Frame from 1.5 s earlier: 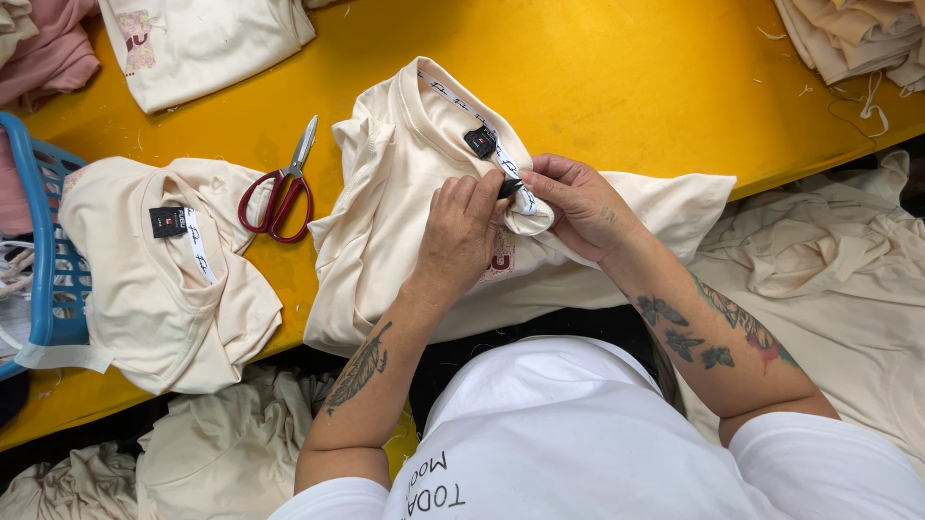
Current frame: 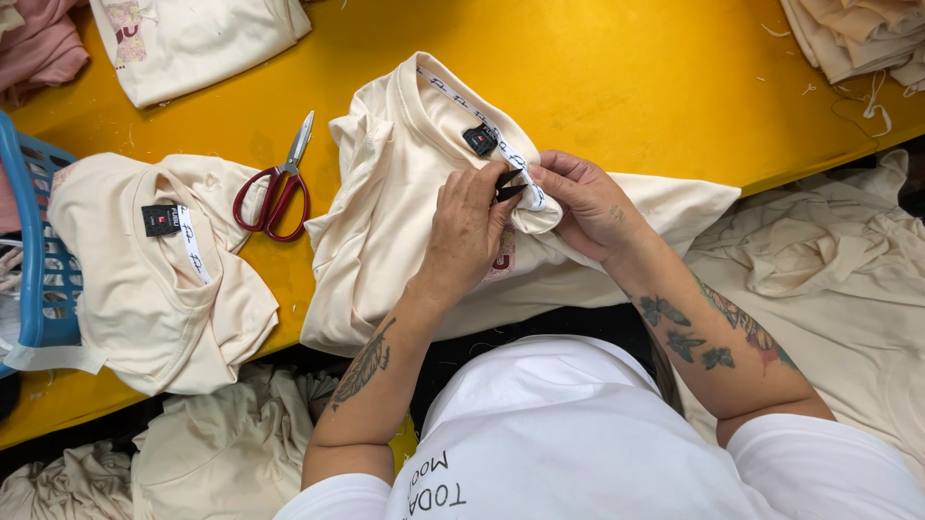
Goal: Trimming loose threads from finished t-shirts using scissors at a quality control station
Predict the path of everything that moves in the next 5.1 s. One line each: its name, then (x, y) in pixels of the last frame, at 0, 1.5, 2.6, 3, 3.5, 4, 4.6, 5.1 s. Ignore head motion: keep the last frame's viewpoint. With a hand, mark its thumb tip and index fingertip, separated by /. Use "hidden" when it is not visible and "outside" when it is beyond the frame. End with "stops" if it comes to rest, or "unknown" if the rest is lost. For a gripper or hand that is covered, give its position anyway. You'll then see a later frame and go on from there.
pink thread snips with black blades: (504, 188) (507, 180) (478, 218) (481, 209) (483, 190) (510, 186) (492, 187) (492, 234)
left hand: (513, 192)/(508, 159) (510, 184)/(511, 148) (519, 217)/(522, 212) (501, 190)/(507, 181) (526, 199)/(496, 143) (511, 195)/(512, 170) (511, 193)/(506, 167) (531, 230)/(532, 230)
right hand: (529, 170)/(521, 166) (526, 171)/(520, 166) (516, 173)/(514, 168) (511, 174)/(508, 169) (527, 167)/(521, 166) (527, 172)/(520, 169) (523, 172)/(517, 171) (529, 165)/(523, 164)

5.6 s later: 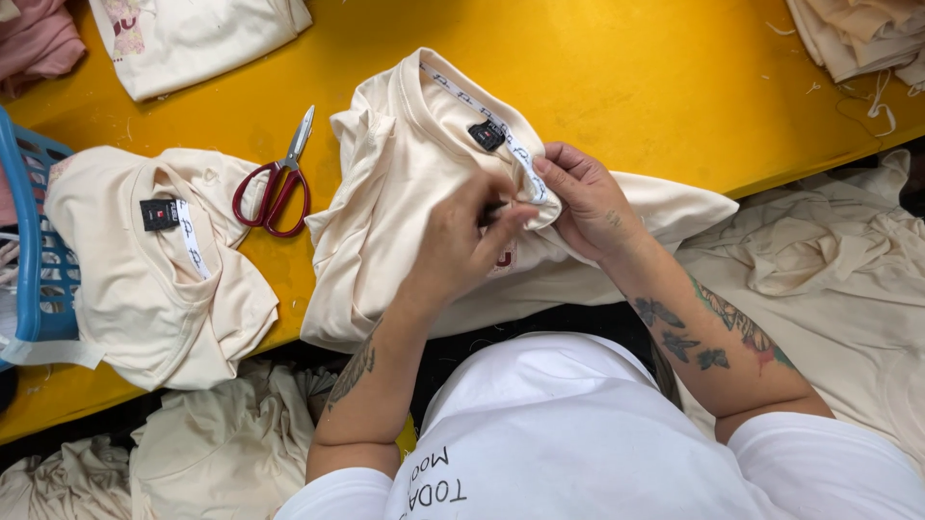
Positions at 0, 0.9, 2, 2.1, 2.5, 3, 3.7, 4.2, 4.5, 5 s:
cream FUBU t-shirt: (426, 217) (427, 218) (427, 216) (427, 217) (427, 217) (427, 217) (480, 228) (464, 225) (495, 215) (453, 261)
pink thread snips with black blades: (488, 215) (515, 189) (513, 186) (512, 181) (522, 178) (519, 182) (477, 149) (384, 113) (324, 90) hidden
left hand: (529, 216)/(519, 194) (516, 193)/(516, 174) (513, 191)/(519, 173) (515, 187)/(516, 162) (519, 184)/(524, 164) (517, 189)/(519, 162) (487, 152)/(486, 114) (406, 89)/(402, 68) (364, 75)/(357, 111) (357, 196)/(346, 199)
right hand: (533, 162)/(527, 161) (534, 163)/(527, 161) (536, 164)/(526, 160) (535, 162)/(526, 160) (535, 165)/(527, 164) (531, 166)/(524, 162) (554, 148)/(533, 142) (568, 156)/(540, 139) (653, 68)/(651, 80) (600, 250)/(603, 231)

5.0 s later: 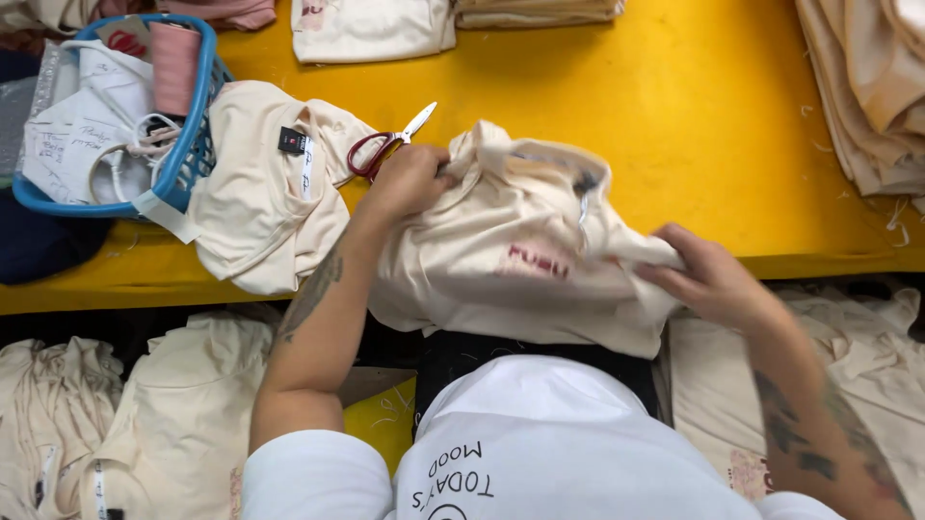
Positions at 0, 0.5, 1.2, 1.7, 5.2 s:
cream FUBU t-shirt: (517, 248) (604, 144) (605, 101) (617, 132) (199, 503)
pink thread snips with black blades: hidden hidden hidden (343, 131) outside
left hand: (457, 174)/(444, 176) (402, 73)/(383, 82) (427, 111)/(418, 118) (381, 134)/(373, 131) outside

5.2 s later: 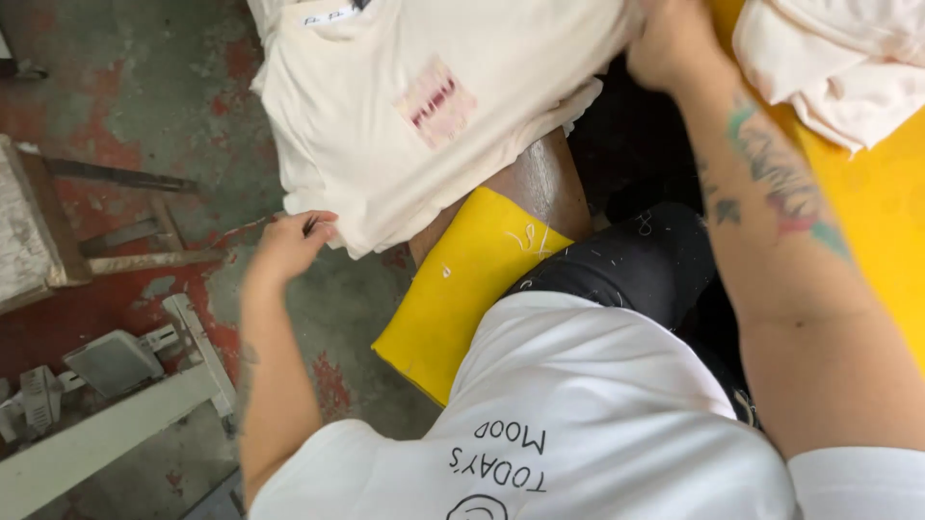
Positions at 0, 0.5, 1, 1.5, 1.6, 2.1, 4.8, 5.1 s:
cream FUBU t-shirt: (434, 101) (440, 87) (436, 102) (440, 93) (460, 100) (458, 102) outside outside
crumpled cream t-shirt: (838, 61) (838, 61) (838, 61) (838, 61) (838, 61) (838, 61) (683, 337) (651, 352)
pink thread snips with black blades: (309, 225) (391, 134) (392, 139) (386, 142) (382, 147) hidden (604, 181) hidden
left hand: (315, 217)/(321, 211) (394, 120)/(387, 108) (396, 120)/(388, 115) (389, 125)/(385, 119) (387, 130)/(383, 123) (447, 194)/(444, 189) (609, 205)/(607, 209) (697, 265)/(670, 232)
right hand: (599, 64)/outside (545, 48)/(562, 103) (543, 71)/(553, 88) (539, 50)/(575, 31) (564, 103)/(600, 91) (569, 195)/(573, 140) outside (737, 403)/(736, 419)

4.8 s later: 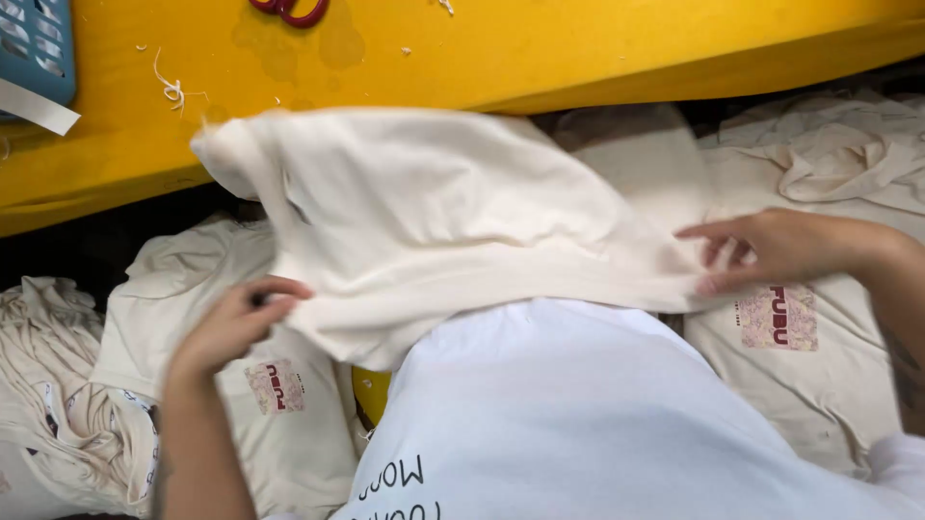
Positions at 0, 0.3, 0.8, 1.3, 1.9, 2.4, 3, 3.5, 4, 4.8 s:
crumpled cream t-shirt: (448, 231) (511, 223) (553, 206) (504, 187) stops
cream FUBU t-shirt: (809, 311) (809, 311) (843, 297) (787, 264) (707, 53) (320, 43) outside outside outside outside
pink thread snips with black blades: (260, 299) hidden hidden hidden hidden hidden hidden outside outside outside
red-handled scissors: (292, 6) (292, 6) (292, 6) outside outside stops
left hand: (283, 298)/(297, 291) (405, 191)/(384, 199) (397, 185)/(388, 189) outside outside unknown
right hand: (707, 273)/(692, 232) (579, 152)/(606, 148) (786, 174)/(811, 143) (905, 105)/outside outside (674, 136)/(664, 153) outside outside outside outside

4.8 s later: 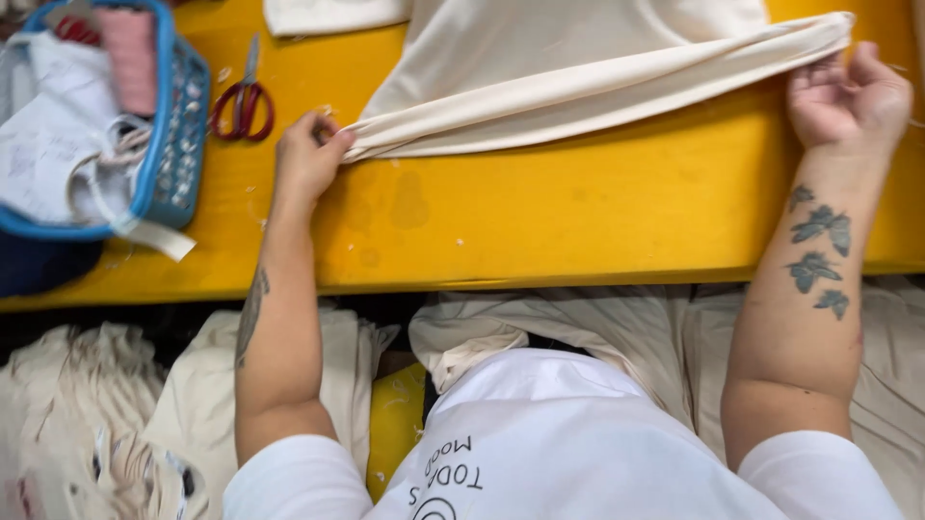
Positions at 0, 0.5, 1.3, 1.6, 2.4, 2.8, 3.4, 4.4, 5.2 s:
cream FUBU t-shirt: (564, 65) (602, 63) (567, 61) (558, 75) (562, 80) (570, 82) (546, 72) (549, 68) (546, 60)
pink thread snips with black blades: (318, 137) (296, 148) (332, 177) (316, 152) (304, 159) stops
red-handled scissors: (246, 95) (246, 95) (246, 95) (246, 95) (252, 88) (267, 92) (552, 121) (603, 111) (600, 109)
left hand: (350, 134)/(338, 137) (321, 112)/(319, 99) (361, 154)/(358, 140) (339, 152)/(310, 123) (259, 116)/(237, 124) (277, 103)/(243, 108) (519, 163)/(542, 114) (585, 118)/(589, 102) (562, 125)/(587, 101)
right hand: (859, 40)/(851, 25) (834, 69)/(834, 57) (881, 64)/(881, 48) (871, 88)/(893, 78) (741, 104)/(723, 95) (682, 115)/(688, 105) (667, 112)/(682, 102) (657, 119)/(669, 99) (682, 101)/(695, 93)

